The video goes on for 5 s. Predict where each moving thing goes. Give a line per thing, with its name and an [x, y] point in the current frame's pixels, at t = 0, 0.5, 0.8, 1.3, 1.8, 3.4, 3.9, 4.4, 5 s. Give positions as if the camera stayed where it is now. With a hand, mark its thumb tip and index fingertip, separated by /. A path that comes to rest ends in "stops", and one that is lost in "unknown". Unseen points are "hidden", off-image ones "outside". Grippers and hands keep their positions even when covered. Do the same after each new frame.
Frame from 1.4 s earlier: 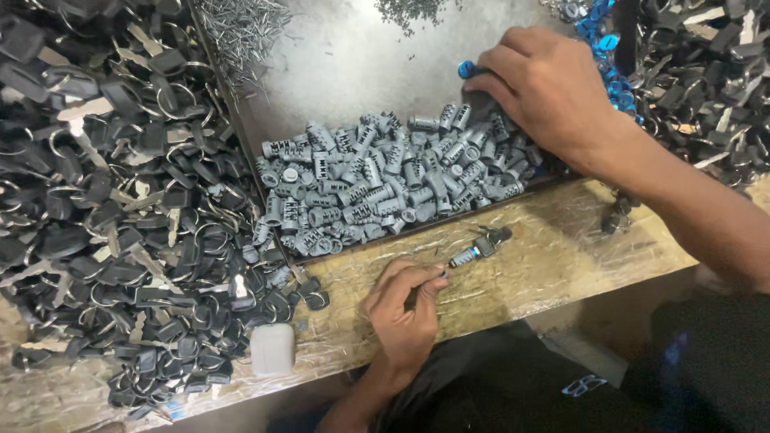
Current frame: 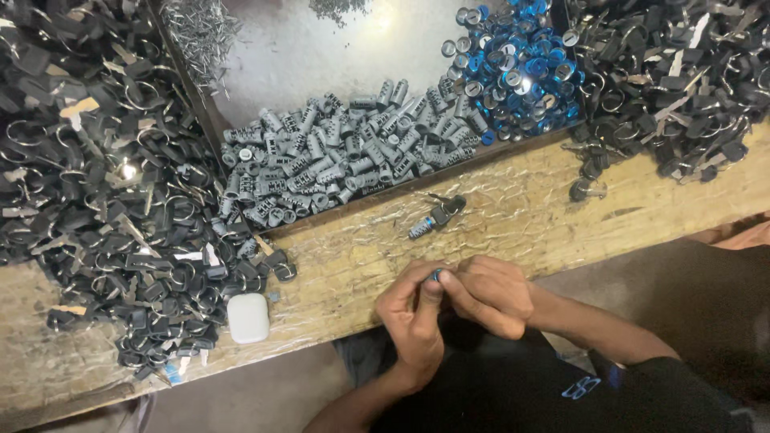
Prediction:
grey lock cylinder: [434, 280] [394, 256] [413, 258] [418, 277] [410, 290] hidden hidden hidden hidden
blue lock cap: [436, 275] [395, 253] [414, 254] [420, 275] [413, 290] hidden hidden hidden hidden
black keys with lock cylinder attached: [438, 216] [465, 195] [479, 223] [453, 251] [437, 258] hidden hidden hidden hidden
left hand: [435, 267]/[443, 259] [396, 252]/[395, 242] [412, 257]/[419, 250] [416, 282]/[426, 268] [403, 288]/[409, 269] [399, 240]/[402, 254] [400, 234]/[404, 241] [432, 261]/[433, 276] [415, 243]/[416, 240]
right hand: [451, 289]/[450, 269] [496, 211]/[487, 188] [506, 227]/[477, 227] [463, 255]/[482, 250] [447, 273]/[468, 279] unknown

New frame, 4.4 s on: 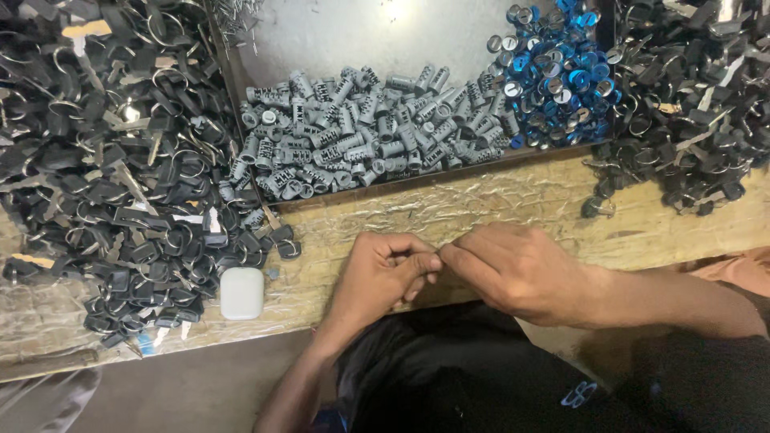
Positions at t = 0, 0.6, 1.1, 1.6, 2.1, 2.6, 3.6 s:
left hand: [437, 259]/[436, 274] [422, 239]/[424, 235] [417, 243]/[425, 245] [438, 264]/[441, 269] [422, 251]/[424, 254] [424, 248]/[420, 247] [398, 255]/[408, 252]
right hand: [476, 282]/[452, 252] [445, 44]/[407, 26] [459, 206]/[452, 206] [464, 262]/[454, 262] [447, 195]/[443, 187] [365, 29]/[349, 17] [423, 264]/[435, 257]

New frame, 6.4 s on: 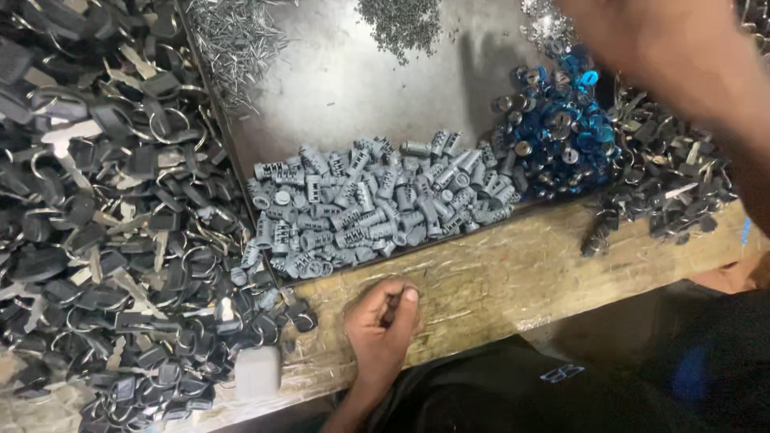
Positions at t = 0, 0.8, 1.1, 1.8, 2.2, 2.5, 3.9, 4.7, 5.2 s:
grey lock cylinder: hidden [485, 210] [454, 309] [469, 338] [473, 338] [435, 317] [457, 349] [445, 318] [435, 322]
blue lock cap: hidden hidden hidden hidden hidden hidden [452, 332] [434, 316] [433, 316]
pair of black keys on a ring: [596, 241] [596, 241] [596, 241] [596, 241] [596, 241] [596, 241] [596, 241] [596, 241] [493, 279]
left hand: [412, 293]/[415, 294] [406, 282]/[419, 287] [435, 312]/[445, 318] [448, 321]/[444, 333] [460, 320]/[454, 312] [420, 295]/[420, 289] [452, 330]/[446, 324] [434, 315]/[433, 302] [431, 318]/[439, 312]
right hand: [574, 29]/[562, 18] [491, 199]/[477, 190] [462, 304]/[464, 282] [467, 324]/[473, 317] [462, 314]/[477, 308] [446, 338]/[450, 311] [465, 342]/[461, 326] [573, 272]/[593, 253] [504, 288]/[500, 272]

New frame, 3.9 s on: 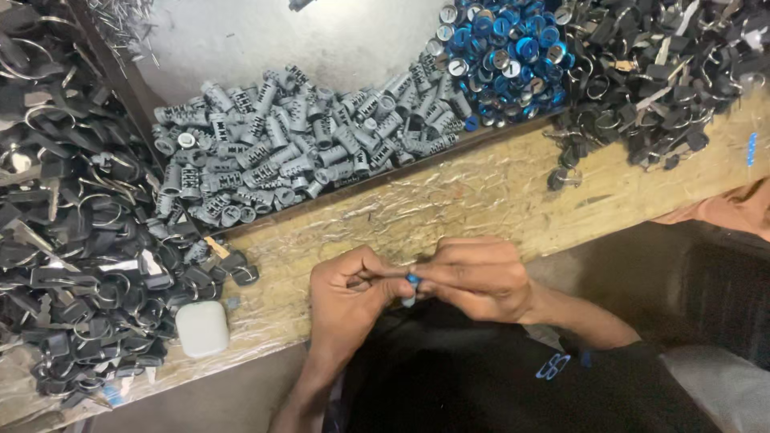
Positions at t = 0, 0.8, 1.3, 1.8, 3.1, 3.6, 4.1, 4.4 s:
grey lock cylinder: [409, 292] [403, 265] [389, 268] [380, 284] hidden [376, 230] stops
blue lock cap: [413, 279] [399, 267] [394, 266] [386, 280] hidden hidden hidden hidden
pair of black keys on a ring: [562, 177] [562, 177] [448, 218] [416, 267] [407, 225] stops
left hand: [414, 278]/[408, 273] [399, 266]/[397, 253] [393, 268]/[401, 262] [378, 279]/[382, 264] [397, 249]/[410, 244] [377, 242]/[375, 239] [370, 245]/[377, 247] [396, 260]/[404, 263]
right hand: [427, 288]/[418, 270] [549, 209]/[566, 184] [467, 229]/[463, 213] [420, 270]/[436, 264] [452, 233]/[409, 223] unknown

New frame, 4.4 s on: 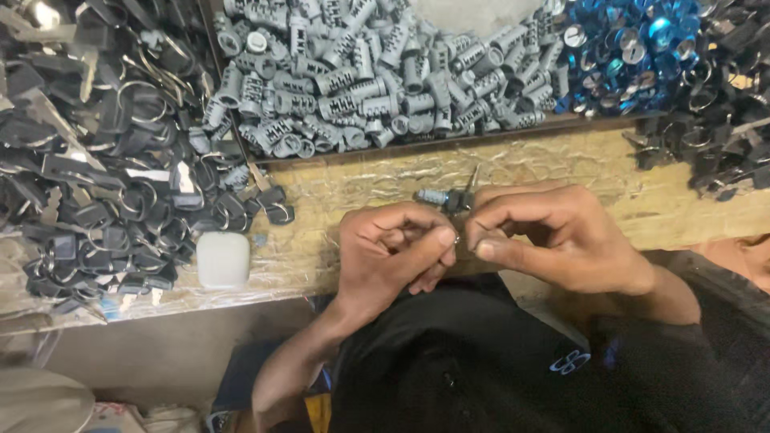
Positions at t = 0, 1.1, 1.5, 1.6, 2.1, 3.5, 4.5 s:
left hand: [441, 231]/[448, 237] [424, 202]/[418, 199] [426, 206]/[422, 201] [418, 202]/[416, 201] [422, 218]/[434, 213] [432, 216]/[432, 215] [445, 226]/[451, 233]
right hand: [485, 250]/[472, 242] outside outside outside [442, 226]/[454, 224] outside [480, 230]/[473, 210]

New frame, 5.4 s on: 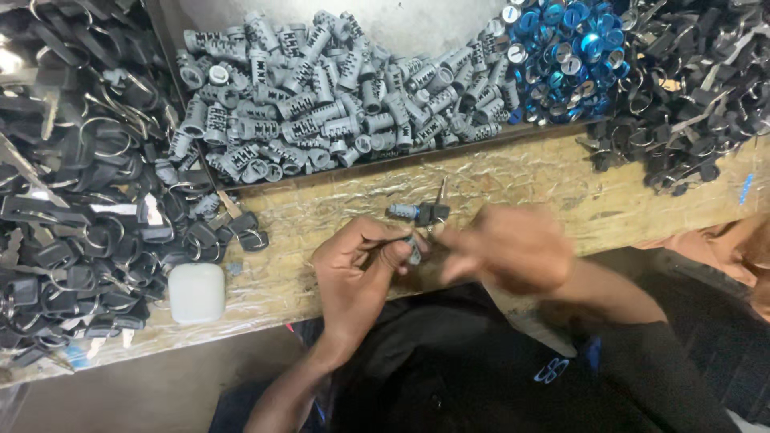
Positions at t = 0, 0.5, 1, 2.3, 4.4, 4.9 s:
grey lock cylinder: [413, 249] [409, 234] [406, 229] [377, 242] hidden hidden
left hand: [409, 241]/[407, 236] [407, 234]/[402, 230] [403, 228]/[394, 225] [384, 244]/[379, 228] [380, 218]/[381, 222] [388, 232]/[393, 226]
right hand: [442, 270]/[444, 226] outside outside [438, 222]/[452, 194] unknown

